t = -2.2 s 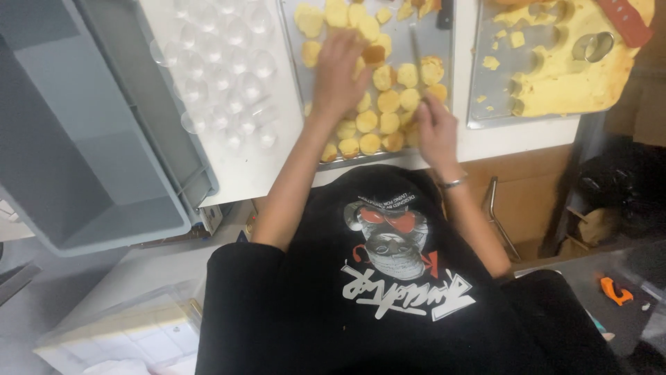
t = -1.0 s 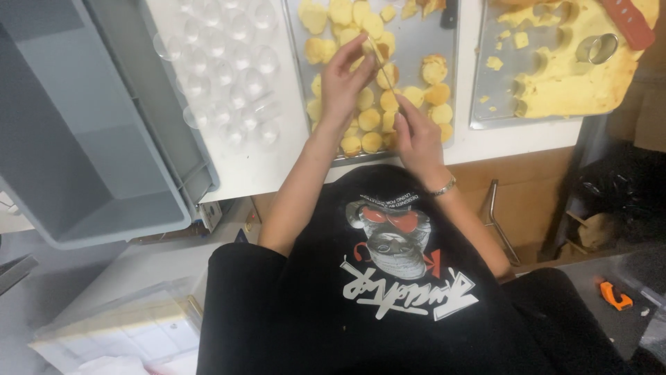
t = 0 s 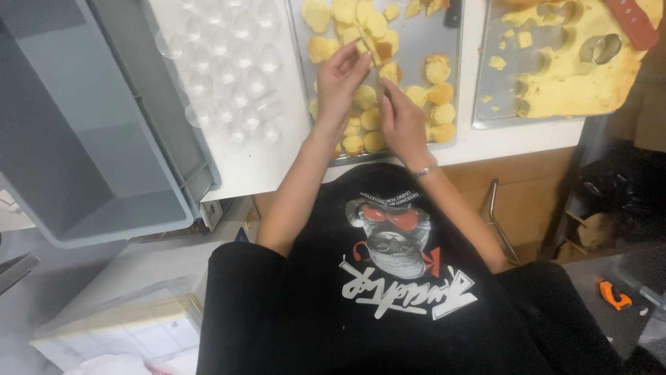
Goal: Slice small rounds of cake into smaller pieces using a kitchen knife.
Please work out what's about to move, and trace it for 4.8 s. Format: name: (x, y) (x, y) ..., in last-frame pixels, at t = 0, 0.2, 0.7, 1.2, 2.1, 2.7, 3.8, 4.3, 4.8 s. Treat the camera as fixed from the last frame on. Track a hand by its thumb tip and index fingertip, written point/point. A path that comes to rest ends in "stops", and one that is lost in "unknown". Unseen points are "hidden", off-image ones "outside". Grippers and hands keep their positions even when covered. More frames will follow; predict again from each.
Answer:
kitchen knife: (375, 60) (380, 64) (442, 67) (401, 69) (386, 64) (377, 65) (474, 68) (434, 69) (395, 69)
yellow cake round: (390, 74) (390, 74) (401, 76) (386, 45) (372, 43) (362, 48) hidden hidden hidden
yellow cake round: (437, 69) (437, 69) (437, 69) (437, 69) (437, 69) (437, 69) hidden (421, 45) (382, 41)
left hand: (368, 58)/(361, 39) (358, 58)/(346, 36) (394, 81)/(401, 70) (391, 62)/(384, 31) (377, 56)/(372, 30) (367, 59)/(367, 44) (435, 76)/(451, 61) (426, 62)/(424, 31) (385, 55)/(376, 27)
right hand: (386, 99)/(385, 78) (392, 101)/(390, 86) (440, 106)/(438, 90) (413, 116)/(414, 96) (396, 103)/(397, 82) (389, 101)/(389, 83) (467, 101)/(462, 89) (437, 113)/(440, 93) (408, 111)/(408, 90)

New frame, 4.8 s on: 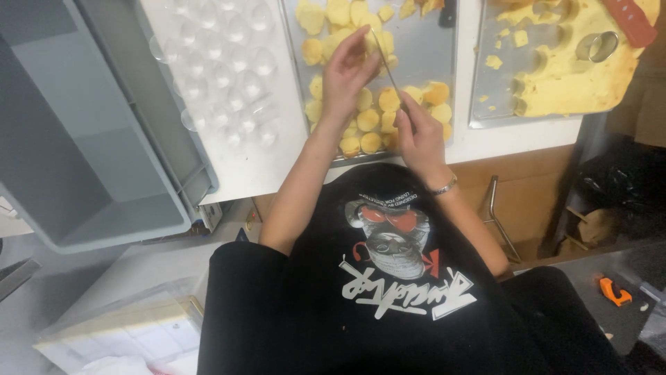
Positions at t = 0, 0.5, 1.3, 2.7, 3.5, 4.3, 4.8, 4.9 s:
kitchen knife: (387, 71) (387, 72) (379, 68) (392, 61) (394, 86) (384, 70) (379, 70) (378, 69)
yellow cake round: (374, 43) (372, 44) (365, 47) (355, 46) hidden hidden hidden hidden
left hand: (376, 57)/(367, 30) (371, 57)/(368, 32) (365, 55)/(361, 34) (365, 55)/(352, 32) (378, 83)/(366, 52) (380, 75)/(373, 46) (376, 75)/(367, 48) (376, 73)/(366, 48)
right hand: (401, 113)/(401, 92) (399, 115)/(399, 93) (394, 113)/(393, 90) (400, 99)/(397, 85) (404, 123)/(405, 102) (395, 113)/(396, 92) (390, 112)/(390, 94) (390, 110)/(391, 91)

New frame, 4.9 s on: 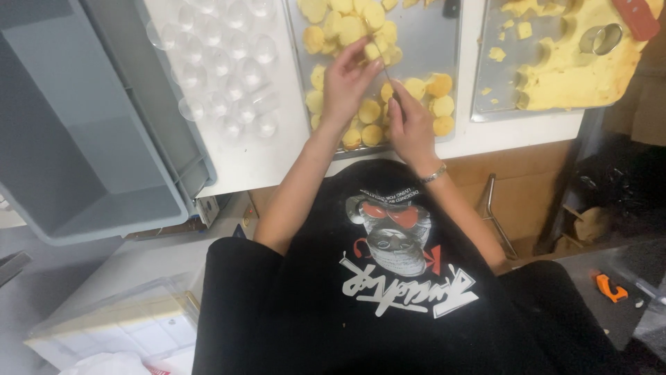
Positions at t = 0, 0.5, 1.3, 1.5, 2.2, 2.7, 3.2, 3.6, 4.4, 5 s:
kitchen knife: (381, 58) (376, 68) (386, 82) (385, 70) (388, 61) (394, 58) (397, 57) (374, 80) (369, 60) (370, 61)
yellow cake round: hidden hidden (361, 68) (372, 49) (377, 49) (377, 41) hidden hidden hidden hidden
yellow cake round: (313, 101) (313, 101) (313, 101) (313, 101) (313, 101) (321, 99) (328, 97) (348, 56) (357, 53) (359, 51)
left hand: (378, 63)/(369, 37) (372, 71)/(364, 44) (363, 81)/(354, 55) (376, 65)/(369, 37) (380, 58)/(375, 39) (381, 53)/(374, 25) (328, 106)/(318, 91) (354, 71)/(347, 48) (365, 64)/(361, 41) (363, 58)/(361, 39)
right hand: (392, 101)/(394, 81) (390, 106)/(390, 89) (398, 117)/(398, 96) (398, 114)/(398, 91) (396, 100)/(398, 77) (401, 95)/(401, 80) (405, 101)/(406, 84) (386, 116)/(385, 96) (385, 104)/(385, 81) (384, 102)/(386, 82)

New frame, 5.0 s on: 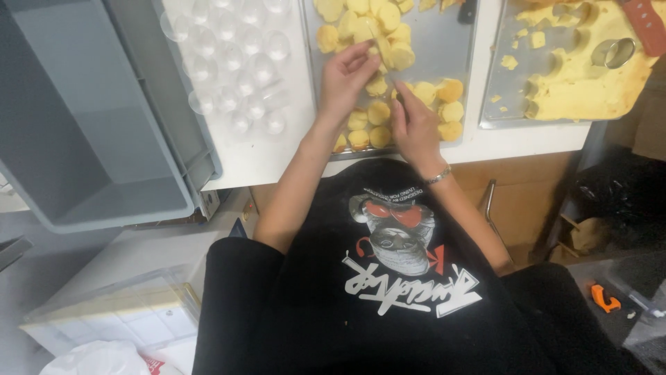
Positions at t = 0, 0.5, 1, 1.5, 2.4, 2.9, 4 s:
kitchen knife: (383, 60) (440, 57) (453, 64) (408, 65) (405, 70) (396, 62) (485, 66)
yellow cake round: (406, 92) (406, 92) (418, 80) (395, 39) (394, 51) (388, 51) hidden
left hand: (376, 58)/(375, 39) (386, 74)/(385, 51) (417, 102)/(425, 76) (399, 54)/(391, 24) (397, 61)/(391, 37) (391, 59)/(393, 44) (409, 58)/(430, 33)
right hand: (395, 102)/(398, 82) (442, 98)/(439, 83) (451, 108)/(452, 89) (418, 111)/(422, 91) (409, 103)/(412, 82) (405, 100)/(406, 83) (475, 107)/(475, 92)

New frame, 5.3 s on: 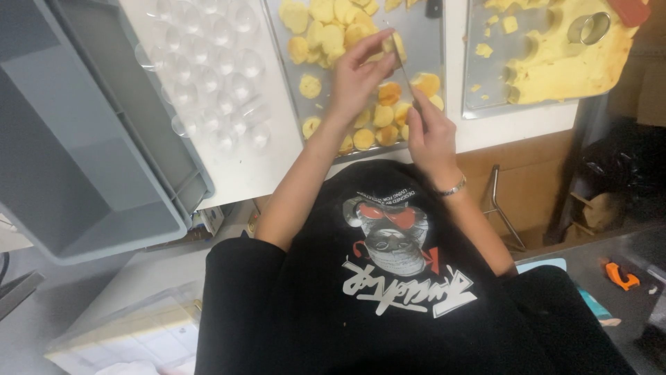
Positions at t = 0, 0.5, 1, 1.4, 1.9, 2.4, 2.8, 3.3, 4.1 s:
kitchen knife: (405, 73) (396, 67) (417, 57) (476, 59) (406, 64) stops
browned cake round: (425, 84) (425, 84) (425, 84) (413, 65) (396, 36) (390, 37) stops
left hand: (392, 59)/(390, 32) (386, 58)/(380, 32) (388, 72)/(384, 39) (427, 86)/(434, 79) (393, 51)/(390, 24) (386, 49)/(384, 22) stops
right hand: (413, 112)/(415, 89) (405, 103)/(406, 83) (421, 99)/(414, 89) (470, 97)/(464, 84) (417, 110)/(420, 90) stops

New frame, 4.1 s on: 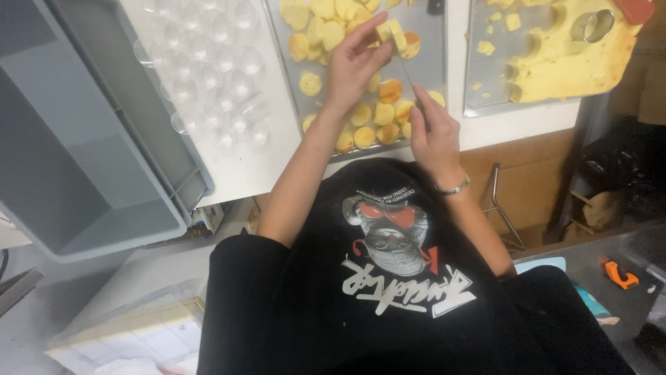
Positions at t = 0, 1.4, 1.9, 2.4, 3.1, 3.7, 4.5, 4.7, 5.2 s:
kitchen knife: (405, 65) (399, 61) (388, 69) (462, 62) (484, 65) (399, 68) (393, 69) (399, 66) (390, 64)
browned cake round: (390, 33) (390, 45) (364, 25) hidden hidden hidden hidden hidden hidden
yellow cake round: (437, 99) (437, 99) (437, 99) (437, 99) (441, 78) (379, 37) (370, 40) (365, 36) (365, 35)
left hand: (390, 48)/(384, 14) (389, 62)/(383, 26) (372, 37)/(368, 12) (377, 57)/(380, 20) (436, 99)/(445, 69) (379, 50)/(374, 19) (364, 44)/(366, 18) (361, 50)/(353, 9) (372, 53)/(363, 14)
right hand: (415, 109)/(417, 86) (406, 96)/(408, 75) (401, 100)/(402, 79) (461, 99)/(466, 83) (477, 105)/(478, 90) (413, 112)/(413, 89) (408, 114)/(408, 90) (410, 113)/(412, 90) (405, 113)/(405, 90)

